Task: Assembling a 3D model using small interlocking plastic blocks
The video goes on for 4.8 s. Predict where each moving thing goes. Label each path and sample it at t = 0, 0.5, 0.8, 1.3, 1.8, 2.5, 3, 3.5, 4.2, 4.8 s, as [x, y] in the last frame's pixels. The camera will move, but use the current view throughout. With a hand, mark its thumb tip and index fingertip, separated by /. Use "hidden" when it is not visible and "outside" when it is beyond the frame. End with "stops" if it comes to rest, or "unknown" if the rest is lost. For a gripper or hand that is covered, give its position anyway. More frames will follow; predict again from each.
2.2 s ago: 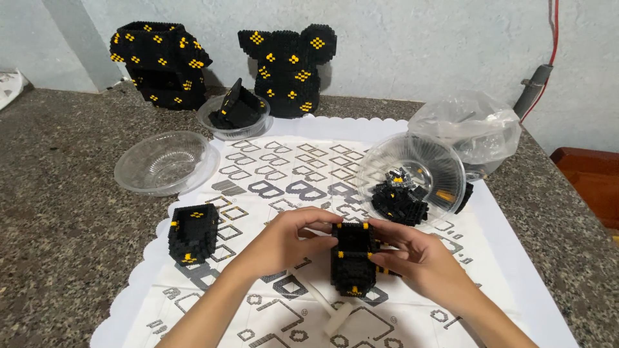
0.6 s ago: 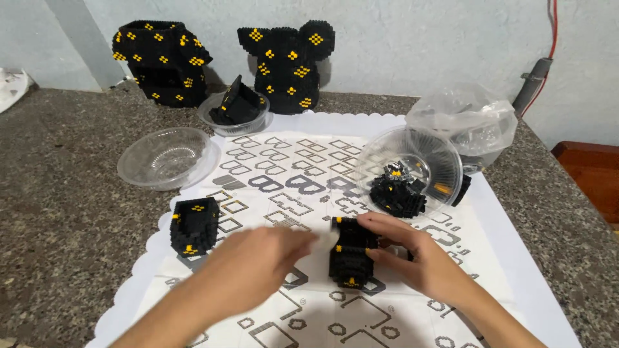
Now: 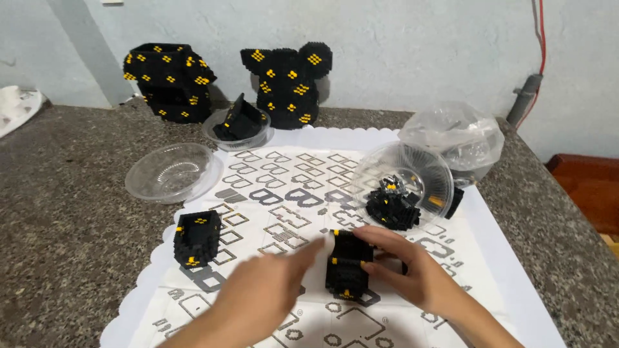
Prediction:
black and yellow hollow block model: [349, 263] [355, 276] [353, 277] [355, 275] [351, 273] [368, 272] [361, 273] [352, 276] stops
small white plastic hammer: [327, 242] [333, 257] [330, 253] [335, 271] [308, 246] [353, 234] [324, 223] [341, 267] [334, 258] [333, 264]
left hand: [301, 263]/[322, 238] [306, 280]/[306, 271] [323, 263]/[315, 271] [322, 278]/[317, 282] [317, 267]/[301, 277] [347, 259]/[341, 249] [341, 250]/[332, 260] [330, 271]/[325, 281] [320, 271]/[314, 285] [324, 281]/[323, 272]
right hand: [368, 264]/[355, 232] [367, 288]/[357, 248] [362, 300]/[352, 241] [346, 325]/[352, 236] [342, 311]/[353, 244] [348, 311]/[366, 241] [356, 291]/[364, 240] [346, 304]/[343, 250] [354, 303]/[347, 245] [353, 307]/[344, 247]

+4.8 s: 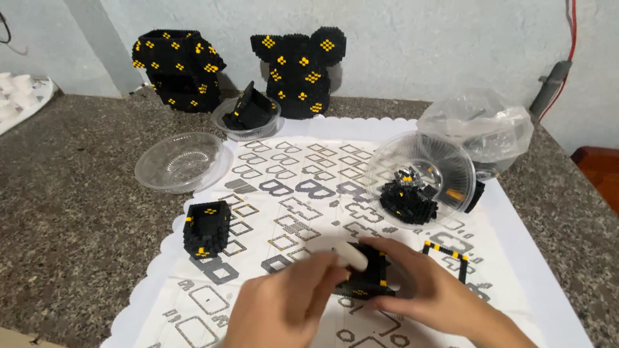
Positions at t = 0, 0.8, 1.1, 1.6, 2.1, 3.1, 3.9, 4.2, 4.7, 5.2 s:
black and yellow hollow block model: [366, 273] [367, 274] [364, 272] [362, 271] [364, 266] [364, 265] [364, 258] stops
small white plastic hammer: [348, 256] [362, 263] [356, 252] [353, 247] [357, 253] [354, 254] [355, 261] [349, 268] [350, 264] [349, 254]
left hand: [339, 274]/[337, 265] [316, 291]/[368, 232] [331, 282]/[368, 231] [319, 280]/[360, 234] [339, 294]/[357, 254] [331, 289]/[354, 237] [327, 291]/[350, 243] [323, 291]/[355, 242] [337, 268]/[345, 251] [345, 260]/[339, 263]
right hand: [367, 302]/[358, 240] [368, 301]/[363, 237] [370, 299]/[363, 238] [366, 301]/[359, 239] [369, 302]/[363, 238] [373, 287]/[359, 237] [369, 287]/[362, 274] [367, 285]/[363, 277] [368, 283]/[361, 270] [368, 284]/[364, 269]

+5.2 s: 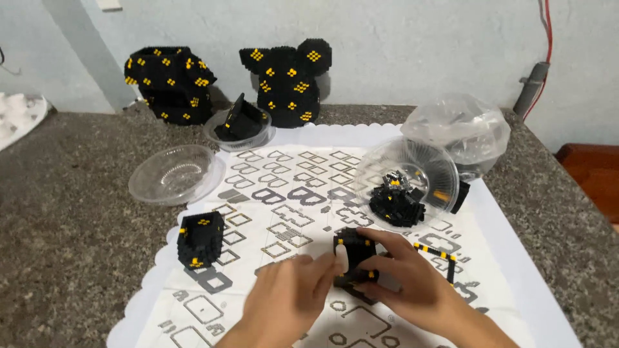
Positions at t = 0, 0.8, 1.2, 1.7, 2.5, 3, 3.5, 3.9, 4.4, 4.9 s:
small white plastic hammer: [340, 259] [356, 321] [315, 208] [289, 194] [290, 196] [288, 192] [292, 195] [344, 229] [365, 254] [361, 244]
left hand: [336, 264]/[331, 268] [338, 313]/[303, 342] [331, 215]/[301, 241] [316, 204]/[289, 239] [317, 202]/[292, 238] [295, 189]/[289, 235] [308, 193]/[301, 234] [343, 230]/[333, 258] [363, 251]/[356, 263] [362, 253]/[348, 266]
right hand: [361, 288]/[357, 274] [365, 285]/[360, 250] [361, 279]/[363, 268] [362, 277]/[361, 268] [362, 278]/[360, 266] [362, 276]/[361, 266] [361, 277]/[360, 267] [361, 277]/[362, 266] [365, 276]/[360, 263] [362, 283]/[363, 251]

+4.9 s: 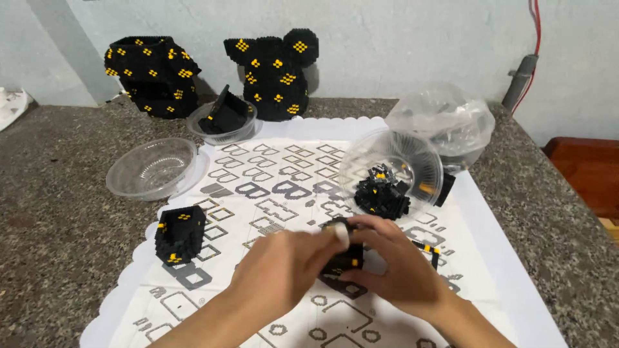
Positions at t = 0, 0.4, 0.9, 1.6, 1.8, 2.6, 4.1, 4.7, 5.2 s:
black and yellow hollow block model: [345, 251] [347, 254] [351, 253] [354, 250] [356, 251] [360, 254] [361, 250] stops
small white plastic hammer: [339, 235] [350, 248] [343, 236] [332, 249] [338, 251] [353, 232] [362, 269] [320, 225] [336, 223]
left hand: [340, 244]/[328, 258] [345, 254]/[334, 265] [343, 250]/[340, 255] [334, 259]/[340, 237] [333, 264]/[345, 231] [348, 252]/[352, 216] [337, 270]/[360, 243] [317, 244]/[339, 230] [334, 235]/[340, 238]
right hand: [344, 274]/[344, 242] [354, 287]/[348, 223] [343, 292]/[347, 219] [343, 285]/[360, 228] [339, 285]/[365, 227] [338, 293]/[355, 217] [348, 280]/[361, 221] [357, 275]/[361, 215] [358, 273]/[356, 216]

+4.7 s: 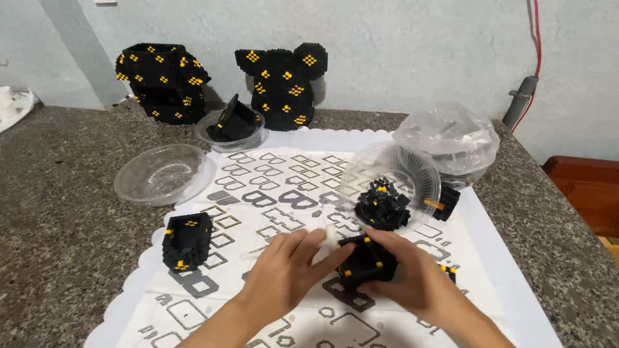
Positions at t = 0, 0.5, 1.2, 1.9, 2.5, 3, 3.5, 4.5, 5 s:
black and yellow hollow block model: [366, 262] [365, 261] [354, 259] [357, 267] [365, 269] [371, 285] [366, 283] [370, 289] [357, 274]
small white plastic hammer: [330, 239] [347, 238] [291, 223] stops
left hand: [325, 258]/[348, 244] [343, 249]/[349, 252] [349, 305]/[349, 224] [350, 308]/[356, 229] [356, 303]/[359, 242] [364, 295]/[393, 304] [364, 297]/[389, 301] [359, 333]/[368, 253] [345, 319]/[350, 228]
right hand: [362, 290]/[367, 230] [364, 288]/[363, 231] [373, 286]/[363, 217] [381, 249]/[357, 229] [384, 253]/[366, 220] [381, 266]/[361, 221] [383, 289]/[354, 236] [377, 295]/[347, 242] [377, 262]/[363, 233]

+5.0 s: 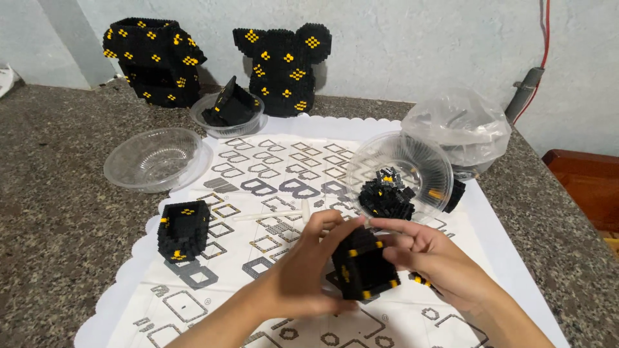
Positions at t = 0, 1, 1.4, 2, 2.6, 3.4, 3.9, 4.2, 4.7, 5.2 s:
black and yellow hollow block model: [364, 266] [351, 259] [365, 293] [365, 293] [365, 292] [366, 292] [359, 274] stops
small white plastic hammer: [294, 212] [294, 212] [294, 212] [294, 212] [294, 212] [294, 212] [294, 212] [303, 214] [320, 234] [340, 241]
thin black and yellow block frame: [420, 278] [431, 282] [394, 260] [375, 272] [374, 274] [379, 274] [360, 252] stops
left hand: [353, 312]/[359, 219] [365, 293]/[348, 227] [358, 258]/[370, 229] [351, 286]/[364, 266] [345, 281]/[363, 268] [349, 281]/[360, 275] [344, 274]/[351, 265] [305, 233]/[303, 207] [312, 232]/[307, 245] [335, 240]/[328, 252]
right hand: [384, 254]/[369, 224] [423, 272]/[415, 256] [396, 249]/[387, 228] [384, 284]/[370, 234] [387, 308]/[368, 242] [381, 314]/[368, 247] [382, 277]/[360, 233] stops

